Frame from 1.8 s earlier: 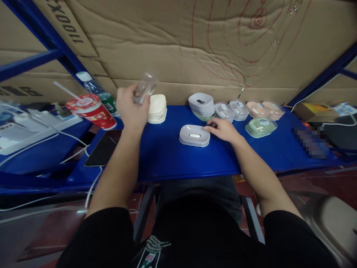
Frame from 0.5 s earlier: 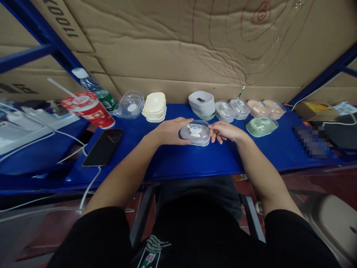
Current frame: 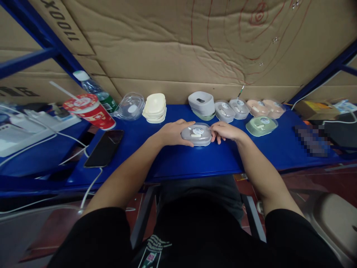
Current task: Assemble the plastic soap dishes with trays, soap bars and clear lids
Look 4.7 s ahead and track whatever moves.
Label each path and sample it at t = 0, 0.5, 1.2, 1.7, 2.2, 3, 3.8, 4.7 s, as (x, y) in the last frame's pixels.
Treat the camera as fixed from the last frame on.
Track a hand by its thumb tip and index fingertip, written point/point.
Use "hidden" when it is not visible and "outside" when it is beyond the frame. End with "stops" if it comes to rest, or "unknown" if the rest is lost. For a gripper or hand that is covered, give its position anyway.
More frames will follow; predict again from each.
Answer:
gray soap dish with cream base: (197, 136) (198, 136) (202, 133) (233, 128) (247, 126) stops
clear plastic lid: (197, 132) (198, 133) (204, 127) (235, 125) (248, 123) stops
cream soap dish base: (155, 104) (155, 104) (155, 104) (155, 104) (157, 103) (157, 106) (197, 130) (194, 137)
left hand: (193, 146)/(194, 123) (194, 146)/(194, 123) (196, 140)/(197, 121) (178, 119)/(175, 110) (163, 110)/(155, 103) (160, 115)/(159, 111) (187, 124)/(186, 121) (187, 132)/(188, 127)
right hand: (207, 130)/(212, 136) (206, 131)/(215, 134) (192, 141)/(189, 126) (207, 128)/(211, 126) (200, 126)/(200, 127) (221, 108)/(223, 117) (203, 124)/(212, 131) (198, 109)/(203, 100)

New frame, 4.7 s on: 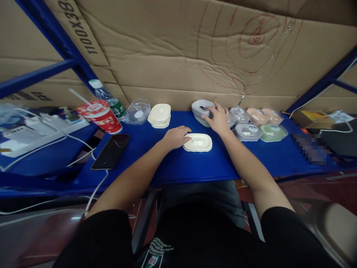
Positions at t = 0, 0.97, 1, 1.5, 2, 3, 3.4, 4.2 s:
gray slotted tray: (204, 109) (193, 136) (192, 136) (192, 136) (191, 136) (191, 140) stops
clear plastic lid: (138, 110) (138, 110) (138, 110) (140, 109) (142, 100) (192, 131) (191, 132) (194, 134)
left hand: (190, 138)/(191, 132) (185, 130)/(181, 134) (185, 131)/(181, 133) (149, 114)/(143, 114) (143, 101)/(135, 99) (189, 123)/(187, 120) (187, 121)/(185, 123) (190, 130)/(188, 125)
right hand: (201, 116)/(206, 107) (202, 149)/(201, 139) (201, 149)/(200, 139) (201, 148)/(197, 136) (200, 149)/(196, 134) (197, 140)/(192, 118) (194, 145)/(193, 118) (196, 147)/(195, 123)

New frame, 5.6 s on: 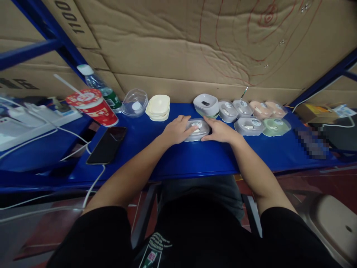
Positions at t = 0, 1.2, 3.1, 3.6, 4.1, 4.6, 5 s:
gray slotted tray: (196, 132) (230, 128) stops
clear plastic lid: (196, 127) (230, 125) stops
gray slotted tray: (206, 103) (206, 103) (188, 114) (186, 130) (188, 129) (187, 129) (185, 128)
clear plastic lid: (135, 103) (135, 103) (135, 103) (135, 103) (135, 103) (136, 101) (138, 91)
left hand: (195, 126)/(189, 117) (182, 118)/(178, 109) unknown
right hand: (201, 141)/(199, 116) (194, 133)/(195, 127) (200, 122)/(196, 121) (199, 133)/(197, 134) (200, 136)/(198, 135) (198, 138)/(194, 134) (196, 137)/(190, 130)

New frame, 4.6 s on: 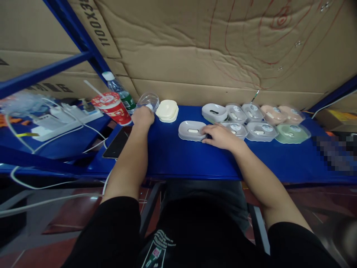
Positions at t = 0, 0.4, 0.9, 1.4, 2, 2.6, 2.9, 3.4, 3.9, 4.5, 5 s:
gray slotted tray: (193, 131) (191, 130) (191, 130) (190, 131) (192, 133) (192, 141) (196, 145) (256, 152) (273, 150) (279, 150) (279, 150)
clear plastic lid: (148, 103) (150, 94) (191, 121) (190, 126) (193, 129) (192, 138) (196, 140) (257, 148) (274, 147) (280, 147) (280, 147)
cream soap dish base: (167, 109) (167, 109) (167, 109) (167, 109) (167, 109) (167, 109) (167, 109) (166, 108) (166, 110) (188, 108) (189, 135)
left hand: (153, 115)/(152, 114) (152, 102)/(150, 100) (187, 110)/(189, 112) (189, 120)/(183, 121) (190, 121)/(185, 125) (192, 130)/(184, 133) (187, 118)/(183, 122) (178, 119)/(173, 115) (169, 119)/(170, 117) (180, 108)/(178, 105) (183, 129)/(181, 126)
right hand: (203, 141)/(200, 136) (201, 140)/(196, 132) (200, 134)/(198, 109) (196, 136)/(196, 120) (197, 140)/(197, 124) (190, 148)/(187, 131) (196, 151)/(192, 139) (258, 156)/(255, 145) (262, 142)/(264, 139) (196, 126)/(193, 110) (206, 124)/(206, 118)

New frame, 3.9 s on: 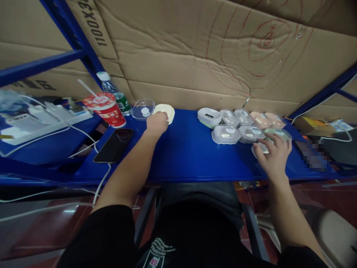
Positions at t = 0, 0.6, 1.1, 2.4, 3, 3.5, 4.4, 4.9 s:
cream soap dish base: (163, 113) (188, 112) (186, 139) (184, 147) hidden hidden hidden hidden
gray slotted tray: (209, 116) (209, 116) (208, 115) (184, 138) (187, 134) stops
clear plastic lid: (143, 109) (143, 109) (143, 109) (143, 109) (143, 109) (145, 109) (188, 127) (189, 131)
left hand: (166, 122)/(167, 120) (179, 112)/(176, 109) (180, 132)/(178, 129) (186, 132)/(177, 132) (167, 113)/(163, 112) (150, 121)/(148, 118) (183, 115)/(182, 123) (182, 122)/(180, 128)
right hand: (253, 144)/(255, 142) (194, 130)/(191, 114) (203, 127)/(203, 122) (193, 147)/(190, 146) (195, 145)/(192, 142) (192, 149)/(189, 138) (191, 140)/(192, 120) (193, 142)/(191, 124)

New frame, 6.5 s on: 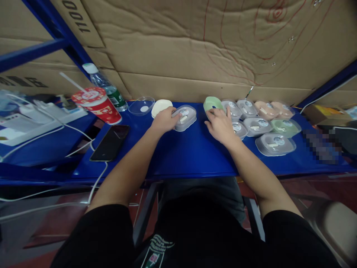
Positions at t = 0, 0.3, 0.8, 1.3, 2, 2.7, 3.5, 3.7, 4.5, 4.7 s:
gray slotted tray: (184, 119) (198, 117) (203, 108) stops
clear plastic lid: (184, 115) (198, 113) hidden hidden hidden (203, 105) stops
cream soap dish base: (162, 108) (162, 108) (164, 110) (173, 126) (186, 135) (183, 139) stops
green slotted tray: (214, 107) (211, 109) (198, 110) (196, 111) (198, 110) (197, 117) (186, 123) (184, 132) stops
clear plastic lid: (141, 106) (141, 106) (141, 106) (141, 106) (141, 106) (141, 106) (141, 106) (141, 106) (149, 106) (162, 107)
left hand: (180, 115)/(178, 111) (192, 119)/(190, 111) (177, 120)/(170, 118) (183, 133)/(180, 127) (185, 145)/(187, 145) (186, 117)/(184, 115) (186, 118)/(184, 112) (183, 127)/(183, 122) (151, 114)/(151, 113) (161, 104)/(160, 100)
right hand: (206, 122)/(203, 113) (210, 121)/(205, 111) (205, 124)/(193, 118) (200, 124)/(195, 115) (205, 116)/(199, 111) (203, 120)/(203, 104) (186, 135)/(182, 127) (182, 145)/(178, 137) (187, 139)/(184, 129) (190, 132)/(188, 114)

